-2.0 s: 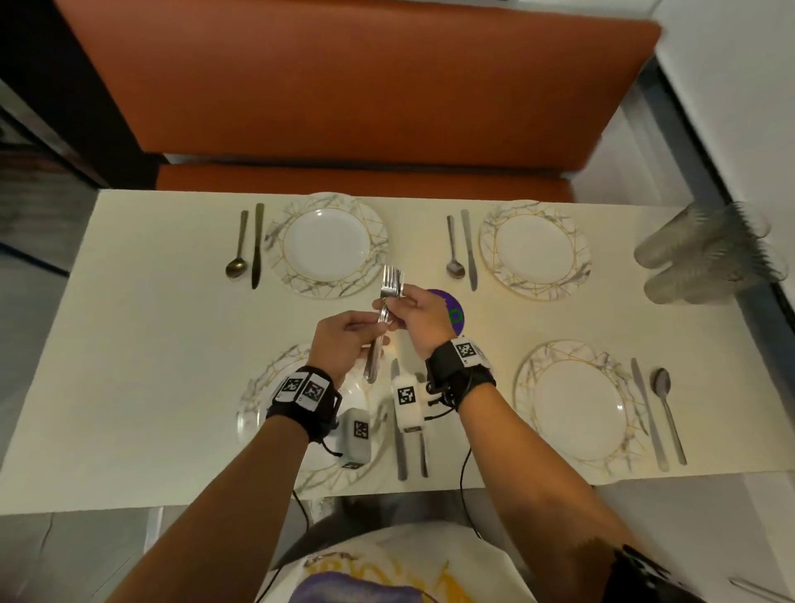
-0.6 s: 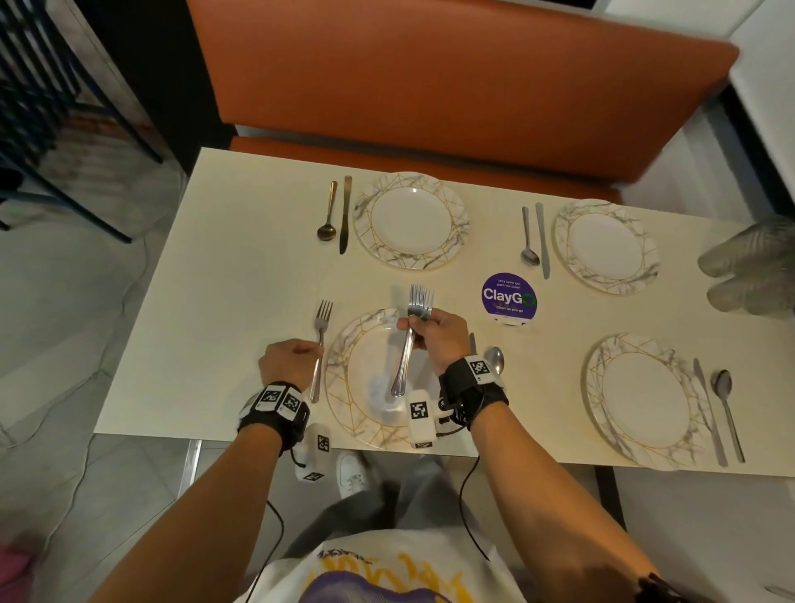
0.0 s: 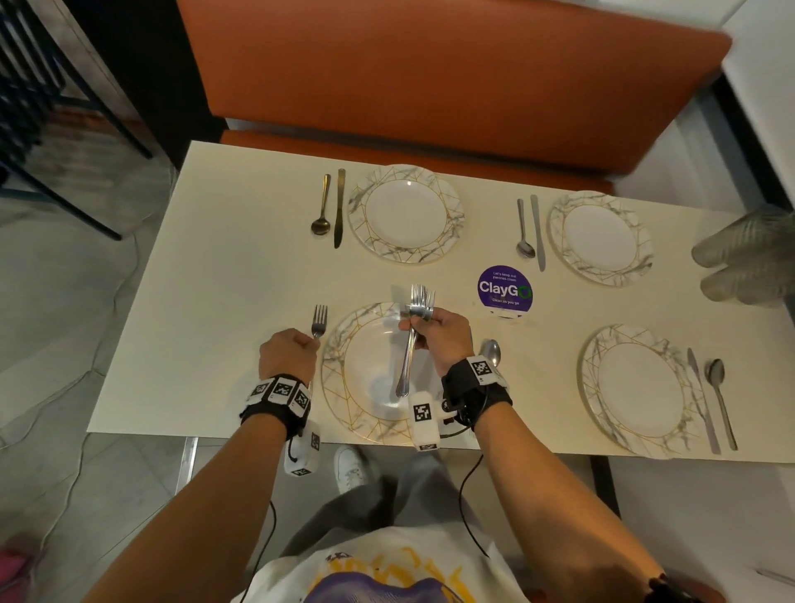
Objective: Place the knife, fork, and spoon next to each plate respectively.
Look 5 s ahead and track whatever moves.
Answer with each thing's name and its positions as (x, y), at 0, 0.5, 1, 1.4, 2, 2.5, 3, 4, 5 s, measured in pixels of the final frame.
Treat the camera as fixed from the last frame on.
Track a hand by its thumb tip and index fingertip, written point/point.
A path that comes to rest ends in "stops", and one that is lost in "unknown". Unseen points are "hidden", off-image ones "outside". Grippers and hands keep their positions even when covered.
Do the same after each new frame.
bunch of silver forks: (414, 333) (406, 343) (410, 346) (426, 347) (530, 336) (617, 341) (629, 357) (642, 369) (625, 352)
silver fork: (316, 348) (309, 370) (309, 368) (304, 370) (296, 372) stops
silver fork: hidden hidden hidden hidden hidden (587, 342) (557, 380) (563, 386) (561, 404)
left hand: (315, 339)/(315, 346) (313, 360)/(310, 365) (311, 357)/(308, 363) (356, 326)/(353, 338) (524, 347)/(522, 341) (598, 350)/(595, 345) (561, 384)/(572, 387) (568, 373)/(580, 380) (611, 365)/(623, 365)
right hand: (416, 320)/(409, 313) (406, 328)/(401, 321) (411, 333)/(406, 327) (429, 332)/(424, 323) (529, 329)/(531, 316) (612, 332)/(610, 323) (625, 345)/(625, 337) (640, 356)/(640, 348) (635, 328)/(632, 330)

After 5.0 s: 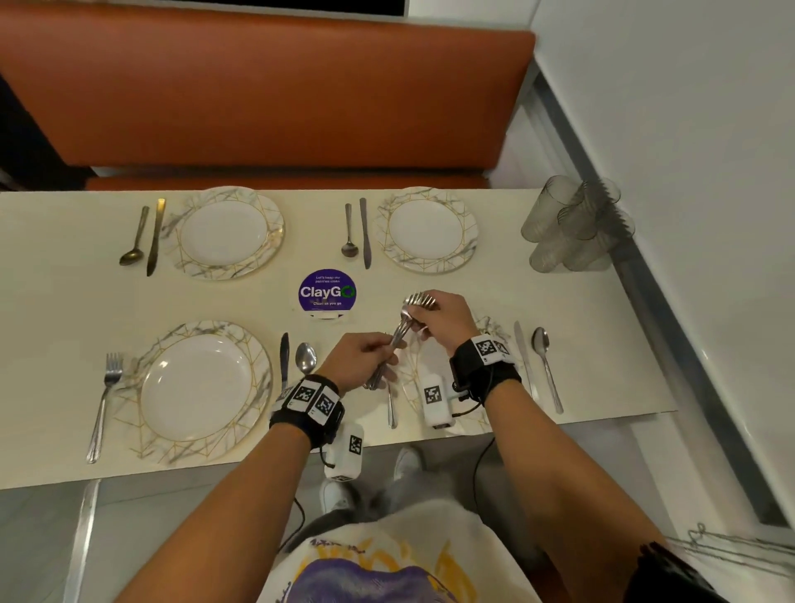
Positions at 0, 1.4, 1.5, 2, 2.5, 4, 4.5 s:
silver fork: hidden (448, 252) (447, 254) (445, 255) (441, 259) (305, 242) (296, 231)
left hand: (388, 348)/(401, 347) (452, 224)/(448, 224) (451, 228)/(448, 227) (449, 231)/(448, 230) (437, 233)/(443, 232) (295, 278)/(297, 277) (259, 277)/(267, 275)
right hand: (407, 309)/(409, 311) (491, 240)/(489, 242) (492, 246)/(488, 249) (493, 244)/(491, 244) (492, 235)/(489, 235) (300, 253)/(306, 249) (294, 229)/(296, 231)

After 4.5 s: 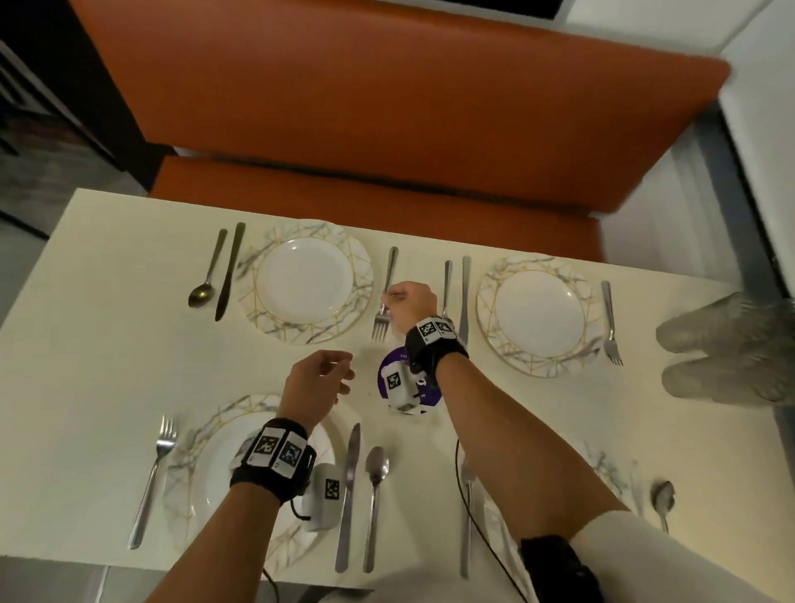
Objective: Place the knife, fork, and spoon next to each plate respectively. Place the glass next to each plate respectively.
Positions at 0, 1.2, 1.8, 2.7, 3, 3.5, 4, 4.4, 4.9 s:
ribbed clear glass: (745, 374) (745, 374) (745, 374) (745, 374) (757, 378) (748, 384) (586, 350) (301, 339) (216, 353)
ribbed clear glass: outside outside outside outside outside (763, 381) (635, 354) (393, 339) (330, 354)
left hand: (341, 363)/(350, 359) (336, 361)/(344, 359) (402, 367)/(412, 366) (794, 401)/outside (764, 416)/outside (755, 417)/outside (620, 394)/(598, 320) (321, 363)/(286, 303) (238, 371)/(193, 320)
right hand: (386, 295)/(386, 293) (383, 288)/(389, 287) (464, 339)/(455, 333) outside outside (790, 405)/outside (656, 392)/(693, 342) (371, 390)/(403, 323) (293, 403)/(314, 341)

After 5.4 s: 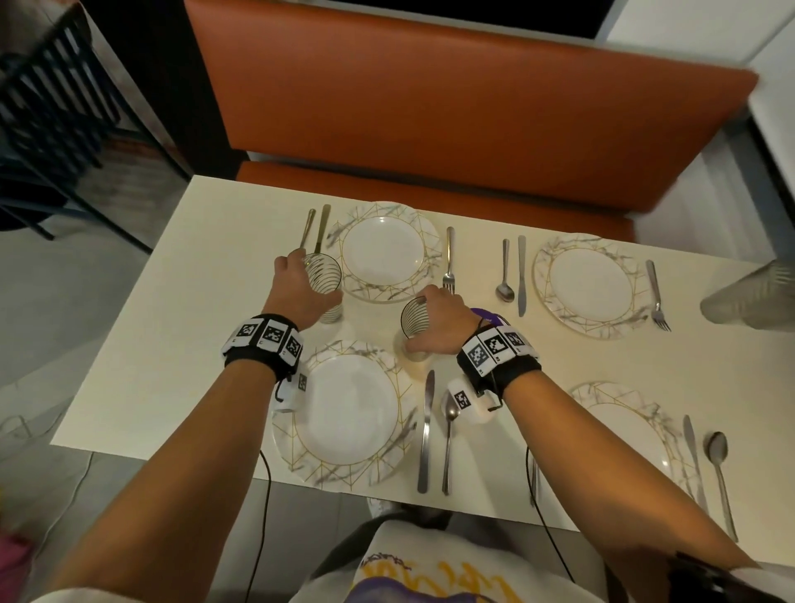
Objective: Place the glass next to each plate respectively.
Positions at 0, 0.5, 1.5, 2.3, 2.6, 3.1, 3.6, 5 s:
ribbed clear glass: (323, 282) (328, 285) hidden hidden hidden (370, 297) stops
ribbed clear glass: (419, 324) (424, 326) (392, 331) stops
ribbed clear glass: (743, 296) (743, 296) (743, 296) (740, 292) (696, 285) (596, 306) (570, 321) (573, 320)
ribbed clear glass: (775, 305) (775, 305) (775, 305) (764, 297) (745, 296) (654, 330) (657, 359) (677, 367)
left hand: (340, 296)/(301, 253) (362, 287)/(311, 233) outside (794, 308)/(784, 256) (760, 299)/(731, 245) (647, 324)/(623, 274) (612, 346)/(591, 294) (635, 348)/(579, 286)
right hand: (406, 346)/(422, 301) (419, 330)/(442, 281) outside outside (794, 304)/outside (688, 344)/(707, 303) (683, 379)/(701, 334) (695, 359)/(709, 322)

